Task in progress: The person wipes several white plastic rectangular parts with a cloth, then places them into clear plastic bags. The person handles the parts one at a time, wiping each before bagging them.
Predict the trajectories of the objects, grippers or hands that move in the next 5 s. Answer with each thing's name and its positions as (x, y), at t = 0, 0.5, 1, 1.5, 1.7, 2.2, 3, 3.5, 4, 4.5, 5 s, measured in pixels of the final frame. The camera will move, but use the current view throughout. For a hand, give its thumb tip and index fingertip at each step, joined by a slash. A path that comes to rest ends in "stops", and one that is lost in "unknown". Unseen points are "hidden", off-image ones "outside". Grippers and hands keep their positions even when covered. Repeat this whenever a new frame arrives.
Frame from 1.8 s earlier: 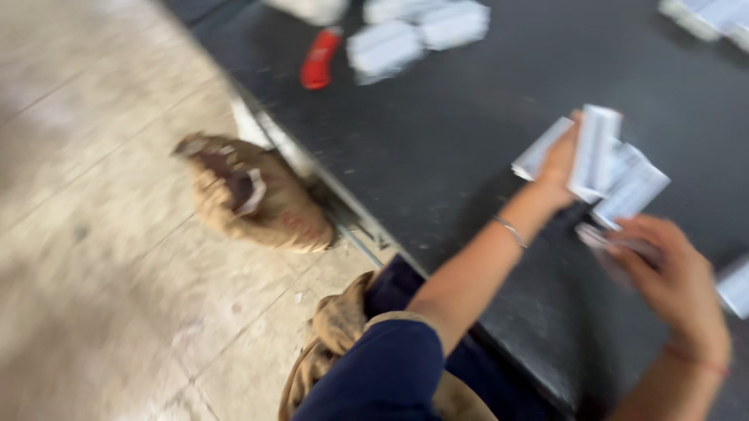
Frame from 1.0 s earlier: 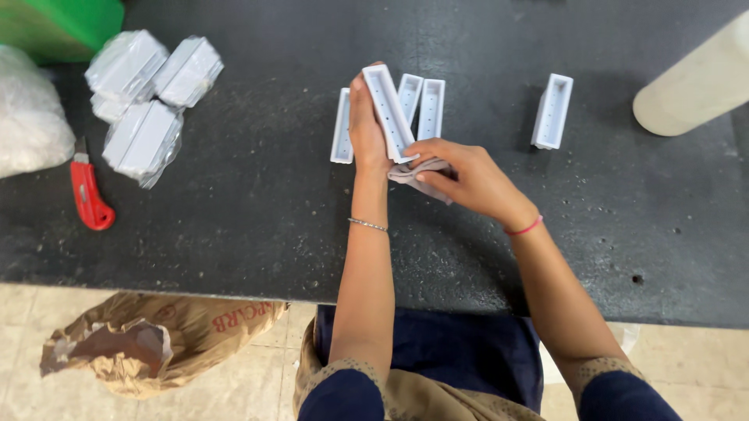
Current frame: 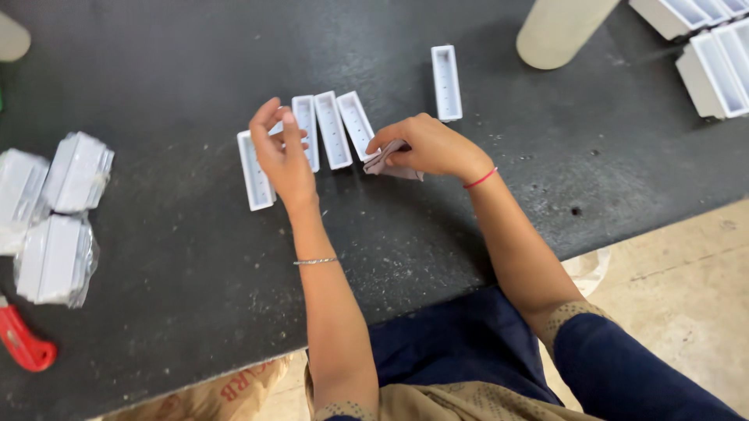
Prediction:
white plastic rectangular part: (446, 83) (446, 83) (446, 83) (410, 116) (364, 133) (363, 139) (328, 135) (294, 141) (297, 141) (294, 136) (313, 132)
small grey cloth: (392, 164) (394, 185) (518, 30) (472, 41) (409, 74) (342, 111) (338, 154) (377, 188) (375, 193) (363, 187) (354, 165)
left hand: (289, 114)/(278, 102) (308, 116)/(297, 101) (461, 122)/(406, 83) (394, 100)/(387, 92) (335, 100)/(358, 98) (329, 102)/(340, 92) (287, 107)/(301, 93) (252, 121)/(272, 96) (251, 118)/(272, 94) (242, 125)/(260, 102) (283, 108)/(280, 91)
right hand: (394, 162)/(374, 150) (398, 176)/(371, 160) (521, 17)/(528, 3) (474, 34)/(476, 19) (415, 65)/(407, 44) (367, 129)/(343, 119) (356, 156)/(330, 153) (385, 184)/(366, 190) (379, 189)/(362, 194) (364, 187)/(339, 167) (360, 165)/(341, 155)

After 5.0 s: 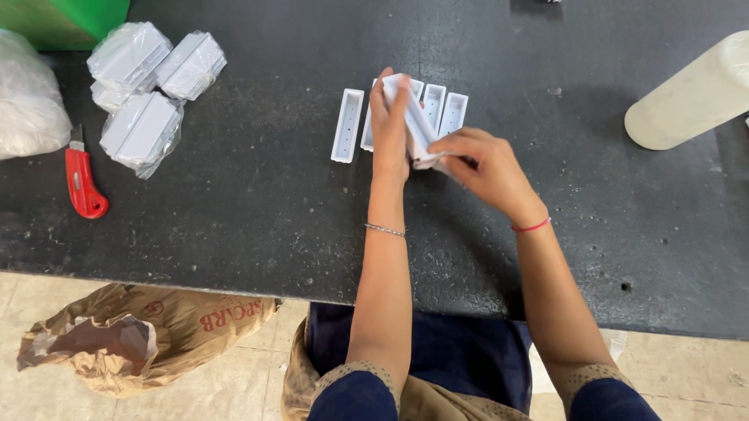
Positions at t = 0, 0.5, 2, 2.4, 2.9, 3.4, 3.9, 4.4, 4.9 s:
white plastic rectangular part: (412, 119) (441, 137) (403, 130) (416, 132) (422, 91) (395, 81) (413, 88) (504, 143) (503, 147)
small grey cloth: (438, 163) (492, 114) (440, 205) (443, 204) (494, 121) (499, 110) (513, 111) hidden hidden
left hand: (396, 87)/(395, 72) (436, 97)/(461, 77) (381, 90)/(409, 56) (405, 91)/(435, 62) (386, 53)/(405, 28) (375, 52)/(388, 41) (373, 43)/(411, 19) (505, 72)/(509, 66) (501, 69)/(504, 88)
right hand: (442, 166)/(431, 149) (499, 114)/(498, 92) (452, 204)/(427, 201) (455, 203)/(432, 198) (492, 117)/(488, 120) (492, 98)/(485, 99) (499, 99)/(489, 96) (504, 103)/(496, 106) (507, 104)/(502, 110)

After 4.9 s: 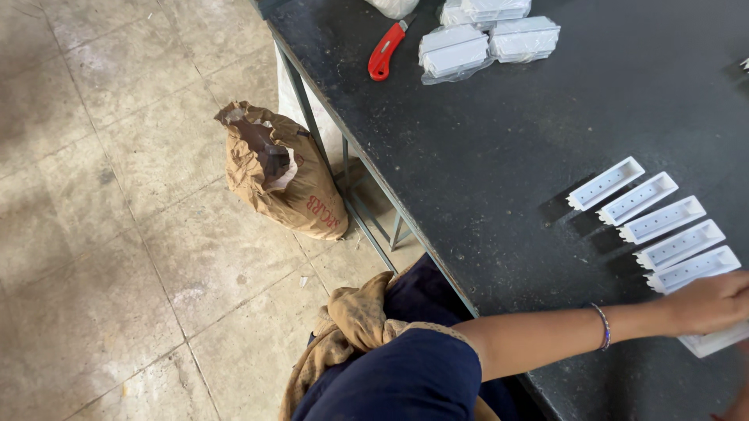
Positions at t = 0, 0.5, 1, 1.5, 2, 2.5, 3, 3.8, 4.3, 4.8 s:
white plastic rectangular part: (716, 339) (714, 335) (717, 318) (717, 329) (713, 324) (719, 305) (719, 263) (699, 280) outside outside
small grey cloth: hidden hidden (746, 333) (737, 333) (729, 333) (720, 334) (644, 367) (663, 352) outside outside
left hand: outside outside outside outside outside outside (725, 203)/outside (705, 231)/outside (692, 194)/(701, 184) (700, 183)/(709, 185)
right hand: outside/(734, 309) (745, 335)/(730, 336) (731, 344)/(709, 346) outside/(727, 334) (729, 337)/(721, 333) (707, 346)/(717, 333) (647, 375)/(656, 363) (671, 346)/(711, 339) outside outside

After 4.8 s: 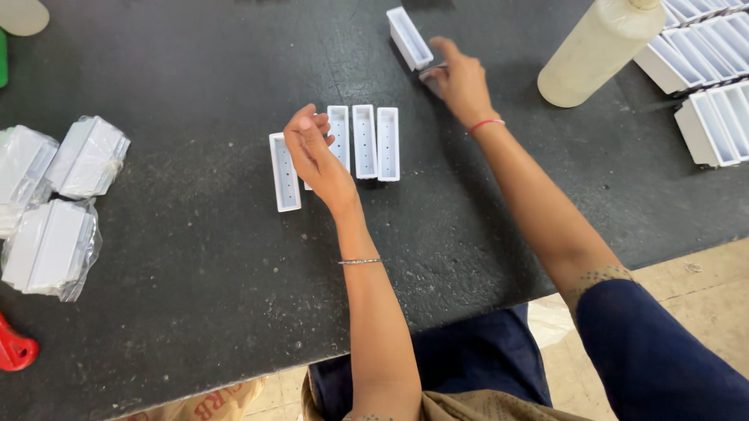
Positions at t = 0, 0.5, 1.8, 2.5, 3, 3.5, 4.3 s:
white plastic rectangular part: (387, 144) (387, 144) (395, 21) outside hidden hidden hidden
white plastic rectangular part: (410, 37) (410, 37) (420, 18) outside hidden hidden hidden
white plastic rectangular part: (364, 141) (364, 141) (377, 21) (367, 2) hidden hidden hidden
white plastic rectangular part: (314, 149) (314, 149) (314, 149) (314, 149) (314, 149) (314, 149) (318, 131)
small grey cloth: (433, 77) (493, 93) (484, 87) stops
left hand: (303, 122)/(314, 107) (362, 119)/(368, 113) (437, 34)/(404, 8) (427, 22)/(408, 1) unknown
right hand: (436, 67)/(434, 45) (500, 79)/(500, 74) (492, 76)/(492, 72) stops

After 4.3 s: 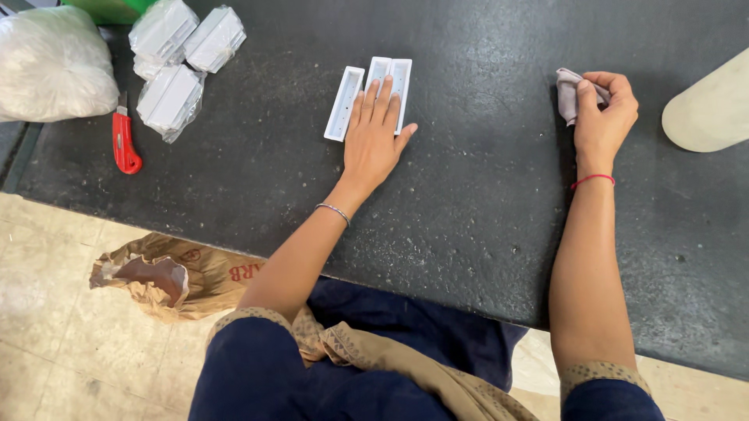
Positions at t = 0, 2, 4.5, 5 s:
clear bag of white parts: (214, 39) (214, 39) (205, 49) (252, 48)
left hand: (414, 127)/(395, 95) (489, 18)/outside (278, 49)/(227, 20) (275, 66)/(235, 37)

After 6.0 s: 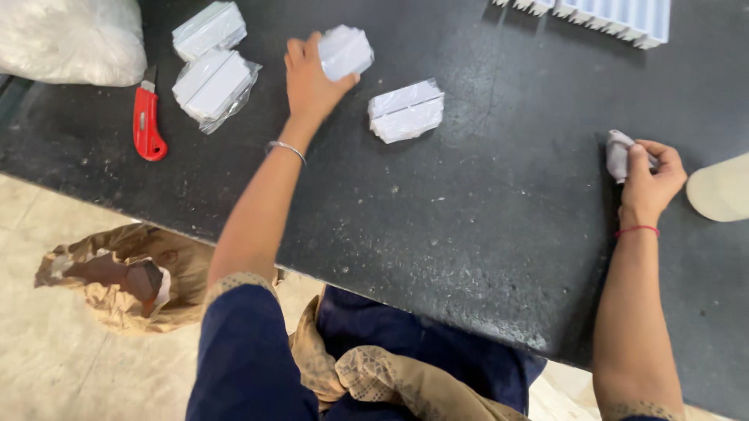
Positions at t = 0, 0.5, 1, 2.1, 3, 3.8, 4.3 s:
small grey cloth: (620, 156) (619, 158) (652, 159) (673, 195) stops
clear bag of white parts: (406, 111) (429, 123) (484, 158) (471, 163) (491, 172) stops
clear bag of white parts: (344, 53) (349, 83) stops
left hand: (354, 77)/(316, 31) (431, 128)/(416, 102) (493, 152)/(470, 119) (476, 127)/(473, 121) (506, 177)/(508, 132) (515, 179)/(518, 157) (512, 179)/(517, 161)
right hand: (637, 147)/(639, 143) (635, 143)/(637, 141) (675, 152)/(680, 142) (491, 179)/(499, 158) (525, 179)/(526, 166) (525, 182)/(527, 171) (525, 177)/(529, 172)

